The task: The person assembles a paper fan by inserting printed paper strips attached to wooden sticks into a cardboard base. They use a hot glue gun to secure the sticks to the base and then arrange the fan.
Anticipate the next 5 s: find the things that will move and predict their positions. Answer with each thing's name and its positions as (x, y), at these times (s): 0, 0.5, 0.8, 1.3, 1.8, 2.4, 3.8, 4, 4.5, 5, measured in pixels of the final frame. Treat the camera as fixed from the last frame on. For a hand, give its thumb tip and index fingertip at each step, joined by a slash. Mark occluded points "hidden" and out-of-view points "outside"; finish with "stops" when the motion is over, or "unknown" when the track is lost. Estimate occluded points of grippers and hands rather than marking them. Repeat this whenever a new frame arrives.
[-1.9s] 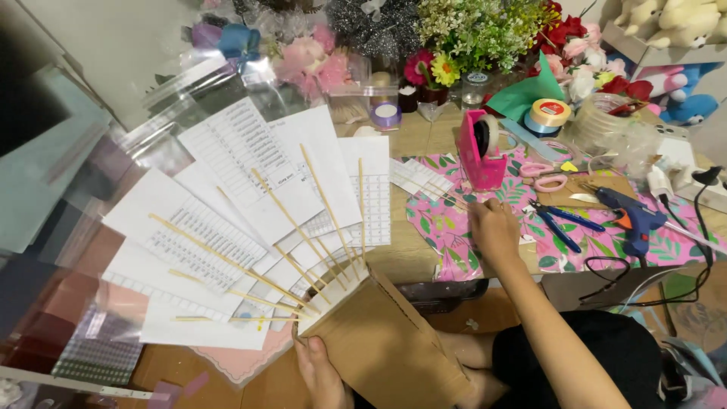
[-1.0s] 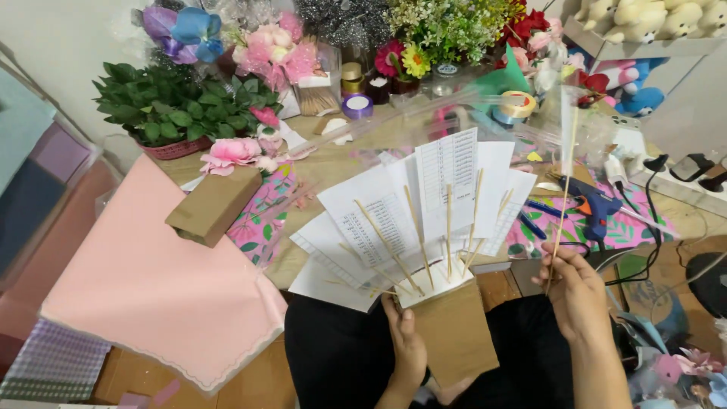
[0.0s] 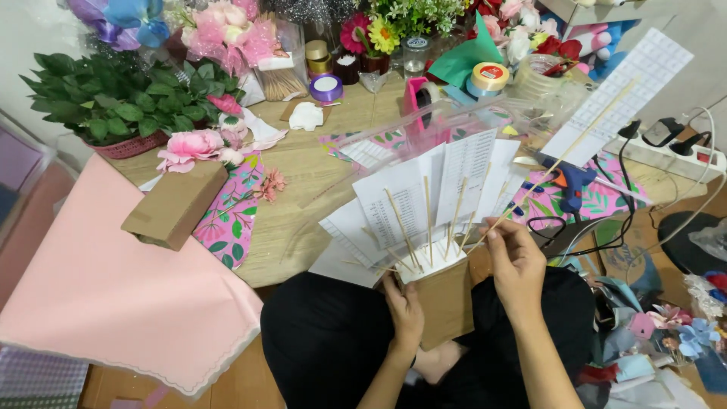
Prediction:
grid-printed paper strip on stick: (617, 99) (593, 103) (578, 100) (570, 97) (560, 101) (550, 118) (533, 136) (532, 136) (532, 139) (530, 152)
right hand: (494, 232)/(489, 224) (487, 231)/(483, 224) (479, 228)/(477, 221) (476, 228)/(477, 220) (469, 236)/(471, 234) (463, 245)/(466, 244) (462, 247)/(464, 253) (461, 247)/(463, 251) (478, 224)/(480, 232) (473, 234)/(475, 243)

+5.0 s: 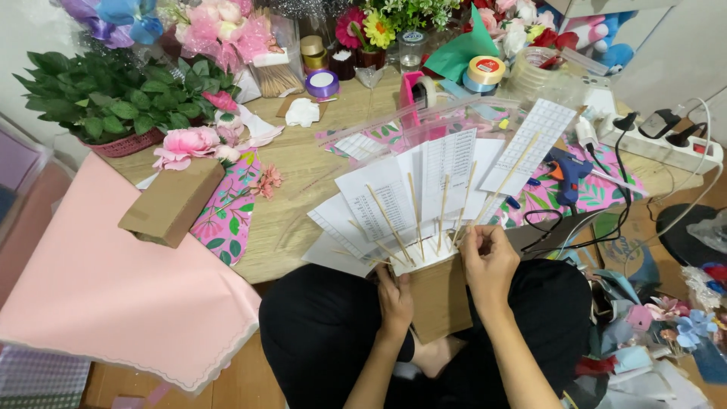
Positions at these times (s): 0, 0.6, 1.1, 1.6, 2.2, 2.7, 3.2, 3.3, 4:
cardboard base with paper fan: (438, 294) (438, 295) (436, 295) (436, 296) (436, 296) (426, 303) (363, 299) (363, 299) (370, 282)
grid-printed paper strip on stick: (527, 148) (522, 156) (519, 161) (504, 168) (505, 168) (469, 143) (312, 78) (308, 80) (289, 86)
text-lined paper strip on stick: (360, 147) (360, 147) (360, 147) (360, 147) (360, 147) (371, 150) (381, 154) (380, 153) (471, 67)
left hand: (401, 275)/(385, 256) (401, 274)/(383, 256) (401, 274)/(384, 256) (401, 274)/(382, 255) (403, 274)/(386, 258) (379, 282)/(365, 264) (275, 290)/(267, 273) (275, 289)/(272, 266) (295, 283)/(291, 264)
right hand: (471, 230)/(473, 238) (467, 233)/(467, 241) (465, 235)/(464, 243) (462, 240)/(460, 248) (463, 245)/(461, 251) (494, 231)/(487, 229) (459, 198)/(460, 185) (456, 197)/(457, 187) (483, 206)/(482, 205)

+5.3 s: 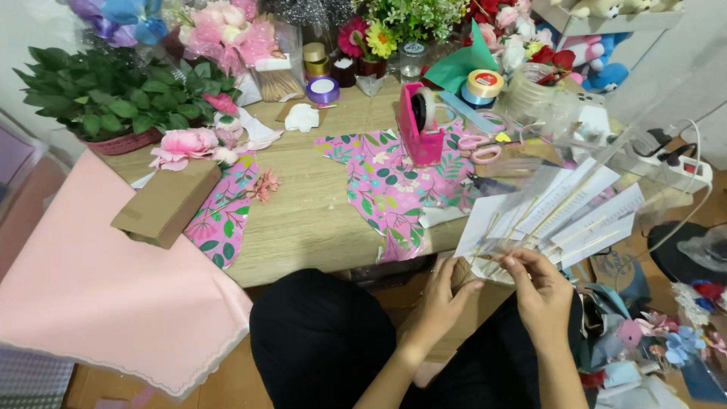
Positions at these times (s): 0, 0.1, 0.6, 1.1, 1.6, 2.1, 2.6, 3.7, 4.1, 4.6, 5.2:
grid-printed paper strip on stick: (602, 233) (603, 240) (606, 244) (604, 252) (607, 256) (611, 256) (606, 259) (610, 254) (608, 256) (607, 257) (602, 261)
text-lined paper strip on stick: (591, 170) (593, 163) (571, 139) (572, 139) (591, 157) (600, 184) (563, 161) (532, 160) (540, 170) (522, 181) (530, 192)
right hand: (510, 260)/(507, 256) (505, 260)/(503, 255) (492, 261)/(491, 259) (498, 263)/(494, 262) (498, 270)/(492, 270) (499, 274)/(492, 274) (491, 270)/(489, 267) (476, 274)/(474, 269) (487, 259)/(487, 256) (479, 266)/(479, 268) (481, 273)/(482, 278)

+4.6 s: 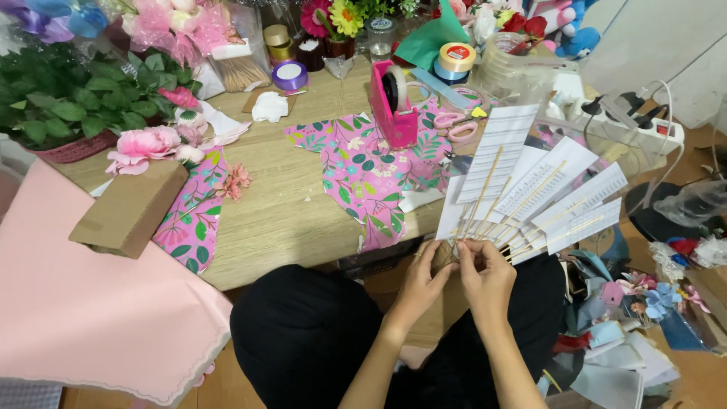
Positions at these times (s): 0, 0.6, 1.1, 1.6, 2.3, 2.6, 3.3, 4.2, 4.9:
cardboard base with paper fan: (442, 299) (442, 297) (442, 299) (440, 298) (440, 298) (440, 299) (416, 289) (365, 294) (395, 314)
grid-printed paper strip on stick: (585, 225) (581, 229) (582, 231) (585, 226) (579, 227) (580, 227) (524, 144) (415, 103) (480, 143)
text-lined paper strip on stick: (496, 155) (505, 166) (517, 176) (499, 167) (502, 176) (502, 179) (322, 163) (193, 174) (260, 202)
left hand: (452, 264)/(445, 239) (454, 267)/(449, 242) (457, 271)/(453, 242) (454, 269)/(450, 242) (453, 269)/(449, 243) (453, 270)/(450, 241) (382, 257)/(373, 234) (304, 268)/(311, 247) (351, 290)/(343, 261)
right hand: (461, 245)/(461, 247) (464, 252)/(465, 256) (467, 256)/(468, 262) (465, 245)/(466, 247) (464, 251)/(465, 260) (464, 252)/(465, 262) (481, 269)/(471, 260) (523, 162)/(539, 154) (429, 238)/(431, 249)

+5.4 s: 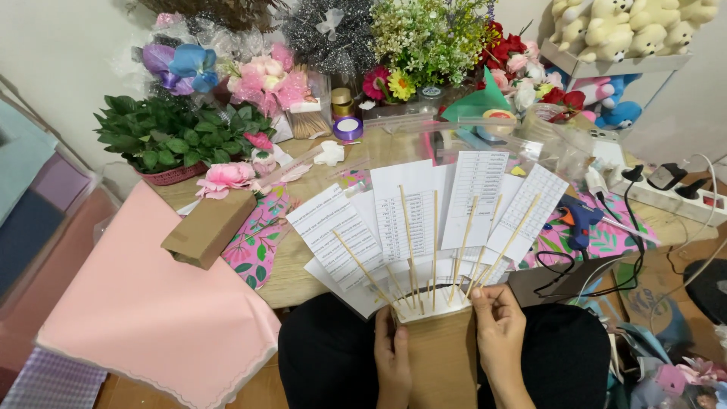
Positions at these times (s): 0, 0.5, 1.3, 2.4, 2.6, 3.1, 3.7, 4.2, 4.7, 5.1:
cardboard base with paper fan: (438, 358) (439, 350) (427, 350) (412, 352) (414, 353) (417, 354) (418, 347) (410, 305) (404, 287) (404, 287)
grid-printed paper strip on stick: (527, 214) (516, 211) (474, 191) (422, 175) (422, 175) (426, 179) (427, 182) (419, 171) (403, 175) (403, 175)
text-lined paper strip on stick: (334, 235) (347, 226) (297, 229) (236, 253) (236, 251) (247, 250) (274, 231) (300, 187) (294, 205) (294, 205)
blue hot glue gun: (580, 217) (580, 217) (577, 201) (597, 197) (605, 193) (561, 213) (556, 211) (544, 277) (509, 304) (513, 315)
small white paper scrap: (536, 193) (536, 193) (536, 193) (555, 191) hidden hidden hidden hidden (485, 286) (484, 293)
left hand: (399, 329)/(393, 302) (405, 323)/(395, 300) (382, 322)/(382, 308) (356, 329)/(348, 302) (356, 329)/(351, 305) (361, 330)/(354, 306) (369, 317)/(364, 304) (364, 257)/(349, 249) (447, 307)/(450, 304) (474, 306)/(466, 316)
right hand: (478, 289)/(476, 300) (518, 287)/(519, 284) (586, 219)/(585, 234) (593, 220)/(606, 220) (602, 222)/(623, 211) (564, 224)/(570, 235) (564, 231)/(567, 237) (542, 305)/(563, 287) (538, 320)/(539, 302) (543, 331)/(540, 310)

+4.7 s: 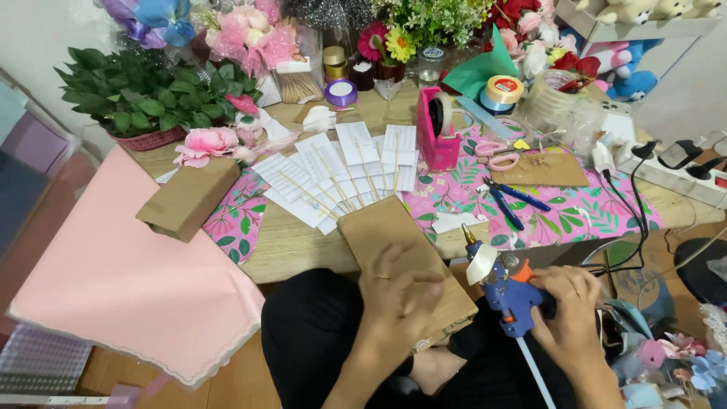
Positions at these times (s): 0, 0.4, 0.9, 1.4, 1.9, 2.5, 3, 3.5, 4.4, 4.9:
blue hot glue gun: (508, 293) (508, 301) (547, 267) (623, 279) (643, 265) (698, 225) (721, 269) (684, 267) (604, 256) (505, 274)
small white paper scrap: (480, 265) (479, 275) (455, 268) (389, 218) (473, 234) (534, 180) (569, 147) (541, 176) stops
left hand: (439, 288)/(443, 284) (468, 288)/(459, 297) (439, 276)/(437, 278) (377, 230)/(380, 234) (468, 239)/(463, 242) (516, 185)/(507, 188) (558, 146)/(554, 152) (523, 173)/(540, 168) (494, 211)/(492, 210) (370, 266)/(354, 261)
right hand: (532, 300)/(535, 282) (536, 311)/(536, 290) (550, 291)/(571, 270) (609, 299)/(628, 281) (591, 268)/(603, 271) (641, 222)/(651, 232) (675, 262)/(669, 273) (647, 265)/(659, 290) (596, 266)/(572, 258) (483, 292)/(478, 281)

